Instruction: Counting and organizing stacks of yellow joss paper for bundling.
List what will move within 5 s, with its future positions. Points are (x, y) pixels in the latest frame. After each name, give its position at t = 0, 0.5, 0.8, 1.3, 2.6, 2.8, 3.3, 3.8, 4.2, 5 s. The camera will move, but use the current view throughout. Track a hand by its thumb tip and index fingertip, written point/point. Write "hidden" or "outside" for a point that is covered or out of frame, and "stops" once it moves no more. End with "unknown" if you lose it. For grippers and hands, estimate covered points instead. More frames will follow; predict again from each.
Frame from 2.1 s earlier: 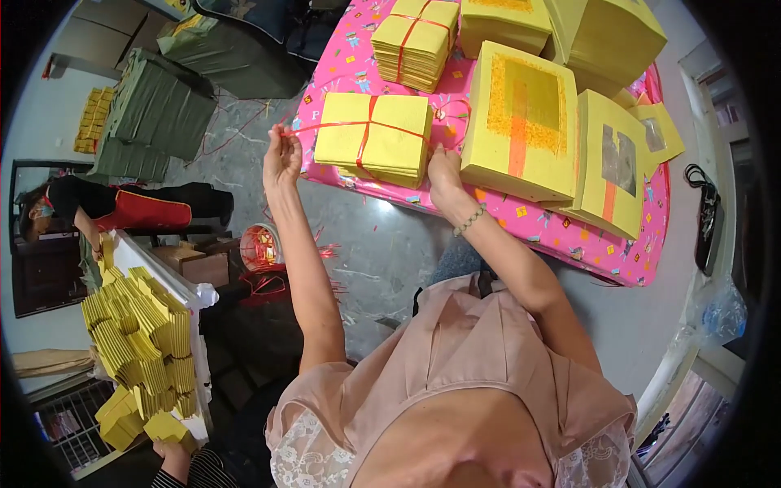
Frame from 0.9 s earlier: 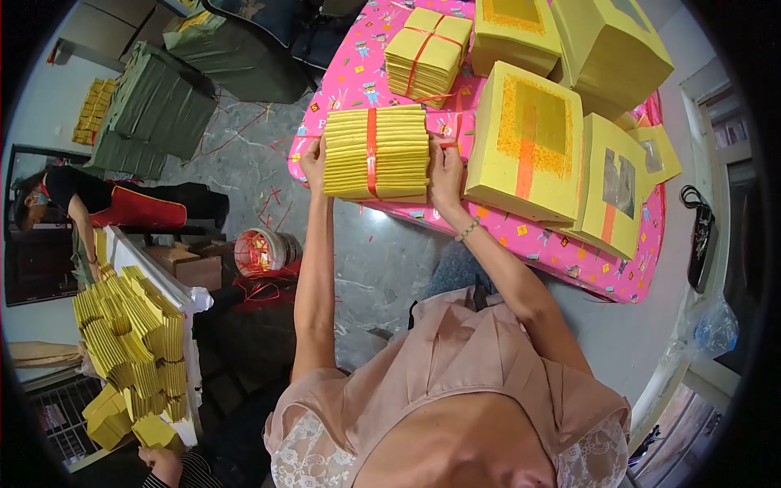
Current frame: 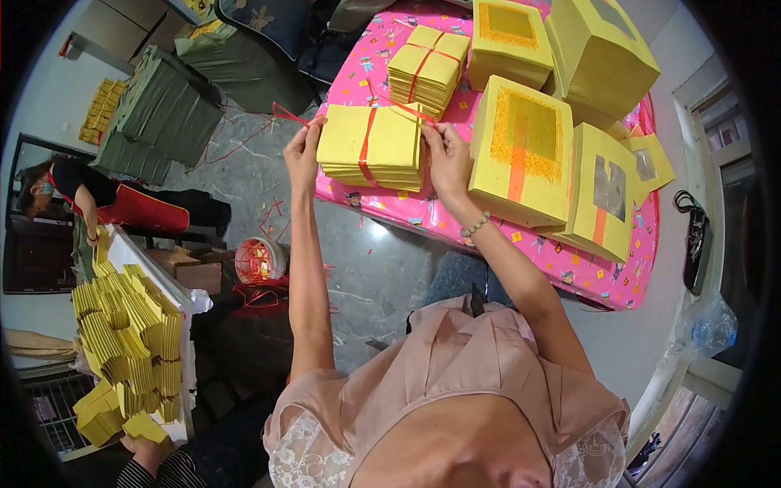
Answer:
left hand: (310, 126)/(319, 119) (372, 119)/(378, 113) (409, 134)/(412, 138) (410, 133)/(415, 130) (393, 121)/(397, 126) (394, 118)/(396, 122) (411, 128)/(407, 130) (417, 131)/(417, 136) (411, 141)/(414, 140) (399, 138)/(404, 133)
right hand: (424, 128)/(423, 135) (399, 103)/(402, 105) (380, 102)/(387, 103) (426, 141)/(427, 133) (449, 144)/(447, 142) (450, 143)/(450, 139) (418, 121)/(415, 118) (420, 114)/(425, 115) (425, 146)/(430, 142) (411, 130)/(408, 129)

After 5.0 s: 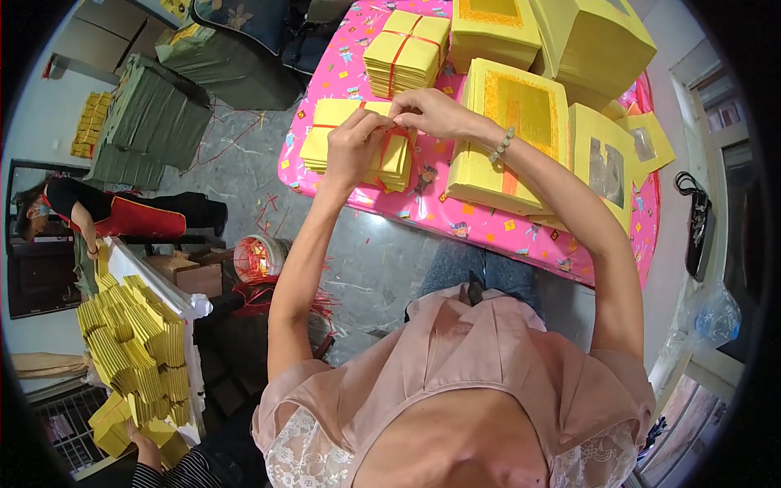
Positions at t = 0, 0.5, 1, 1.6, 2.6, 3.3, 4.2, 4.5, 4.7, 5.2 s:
yellow joss paper bundle with red ribbon: (358, 144) (359, 144) (359, 142) (349, 157) (355, 149) stops
left hand: (383, 129)/(387, 123) (371, 141)/(368, 138) (309, 146)/(288, 127) (316, 140)/(306, 146) (319, 130)/(330, 138) (321, 118)/(330, 128) (315, 143)/(327, 142) (312, 152)/(322, 141) (315, 152)/(310, 143) (345, 150)/(328, 125)
right hand: (394, 119)/(392, 118) (420, 121)/(418, 112) (400, 177)/(412, 146) (385, 169)/(403, 140) (380, 135)/(400, 121) (377, 119)/(400, 96) (395, 129)/(400, 122) (403, 131)/(400, 121) (389, 127)/(398, 113) (363, 156)/(374, 119)

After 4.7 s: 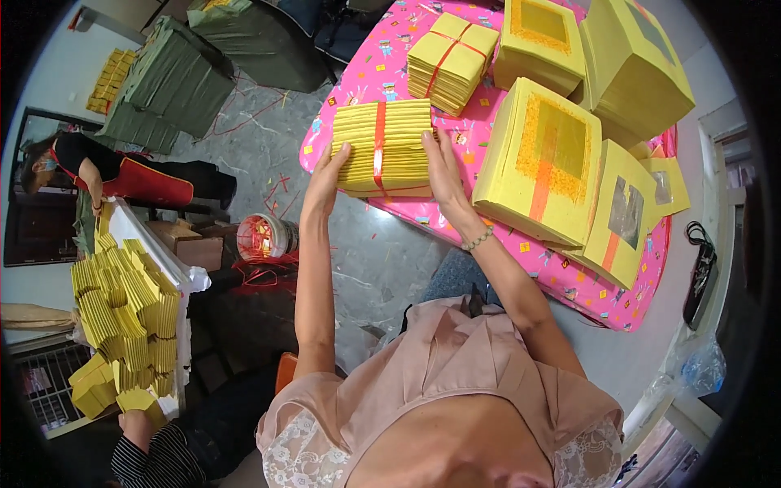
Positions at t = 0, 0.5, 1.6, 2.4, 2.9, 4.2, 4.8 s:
yellow joss paper bundle with red ribbon: (382, 148) (383, 143) (383, 129) (383, 130) (340, 119) (364, 98) (356, 110)
left hand: (344, 141)/(339, 131) (376, 144)/(361, 116) (346, 109)/(323, 98) (349, 146)/(344, 147) (303, 145)/(322, 127) (313, 109)/(350, 108) (349, 165)/(324, 126)
right hand: (427, 130)/(435, 116) (394, 154)/(410, 118) (390, 155)/(403, 112) (423, 110)/(418, 107) (345, 147)/(339, 123) (390, 174)/(389, 140) (362, 152)/(355, 128)

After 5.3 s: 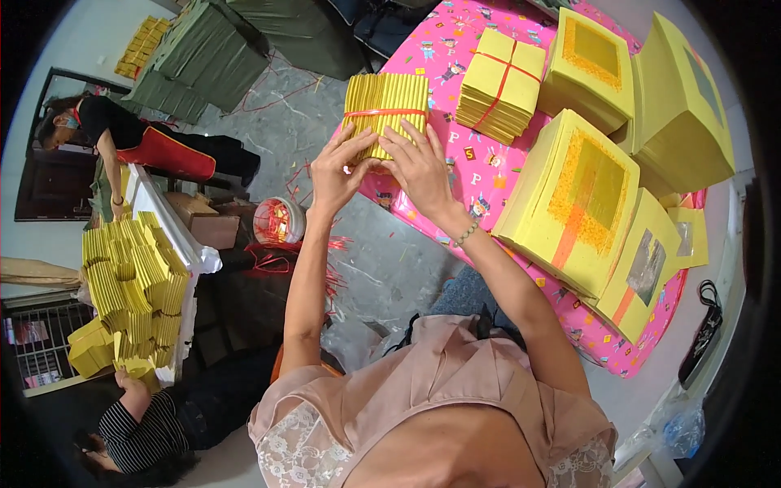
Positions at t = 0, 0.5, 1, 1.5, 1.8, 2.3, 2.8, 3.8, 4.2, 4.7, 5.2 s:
yellow joss paper bundle with red ribbon: (386, 117) (386, 115) (397, 87) (398, 84) (421, 30) (452, 14) (456, 24) stops
left hand: (372, 161)/(375, 136) (390, 157)/(348, 125) (426, 133)/(417, 98) (384, 83)/(357, 99) (403, 18)/(369, 52) (453, 12)/(433, 4) (594, 305)/(627, 279) (549, 299)/(541, 267) (553, 285)/(555, 282) (557, 291)/(556, 268) (520, 279)/(524, 259)
right hand: (387, 163)/(383, 139) (400, 160)/(417, 138) (408, 138)/(398, 131) (449, 265)/(443, 255) (479, 293)/(476, 281) (540, 327)/(539, 317) (642, 319)/(656, 302) (691, 252)/(703, 232) (631, 207)/(650, 187) (637, 203)/(652, 184) (644, 244)/(664, 216)

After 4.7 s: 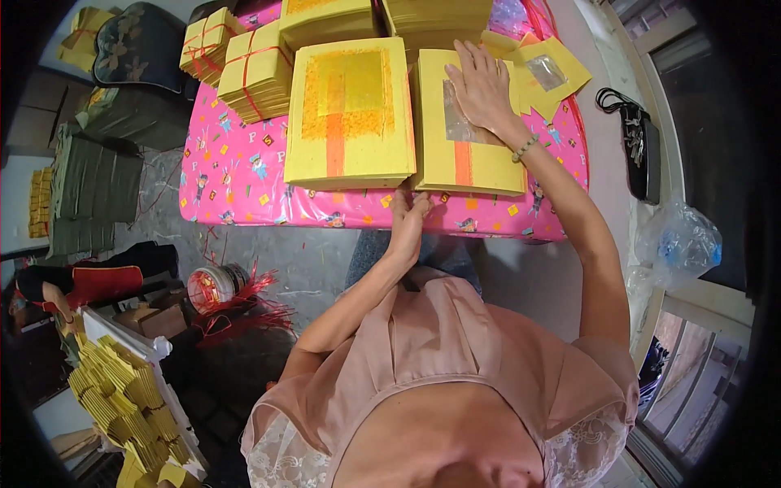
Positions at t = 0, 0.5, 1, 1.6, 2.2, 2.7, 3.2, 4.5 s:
sheaf of gold-foil yellow joss paper: (350, 109) (350, 109) (350, 109) (350, 109) (352, 107) (348, 96) (348, 75) (353, 66)
left hand: (425, 199)/(416, 180) (341, 208)/(325, 189) (336, 180)/(291, 146) (329, 177)/(321, 149) (328, 178)/(321, 150) (324, 161)/(317, 144) (325, 110)/(317, 72) (373, 122)/(367, 70)
right hand: (449, 69)/(459, 44) (459, 94)/(470, 56) (409, 143)/(423, 101) (375, 183)/(367, 149) (372, 164)/(372, 155) (369, 159)/(375, 146) (377, 67)/(385, 62) (361, 48)/(362, 40)

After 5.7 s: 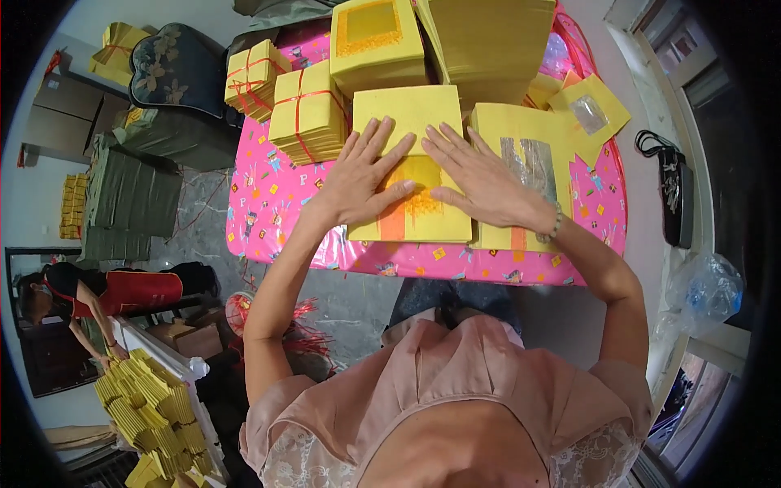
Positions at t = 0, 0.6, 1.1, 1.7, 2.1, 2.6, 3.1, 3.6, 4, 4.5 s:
sheaf of gold-foil yellow joss paper: (408, 120) (396, 118) (293, 176) (308, 222) (297, 230) stops
sheaf of gold-foil yellow joss paper: (411, 195) (411, 195) (411, 195) (411, 195) (393, 192) (394, 189) (394, 191) (390, 172) (392, 134) (398, 119)
left hand: (412, 187)/(410, 135) (372, 120)/(321, 101) (264, 197)/(252, 178) (284, 229)/(267, 217) (298, 216)/(287, 201) (378, 228)/(377, 214) (377, 226)/(376, 213) (382, 207)/(373, 195) (424, 195)/(417, 139) (429, 180)/(417, 125)
right hand: (434, 192)/(429, 139) (423, 138)/(433, 133) (436, 217)/(432, 188) (426, 233)/(424, 214) (426, 224)/(427, 217) (425, 217)/(423, 212) (422, 218)/(422, 213) (433, 216)/(433, 195) (422, 105)/(428, 100) (414, 90)/(415, 85)

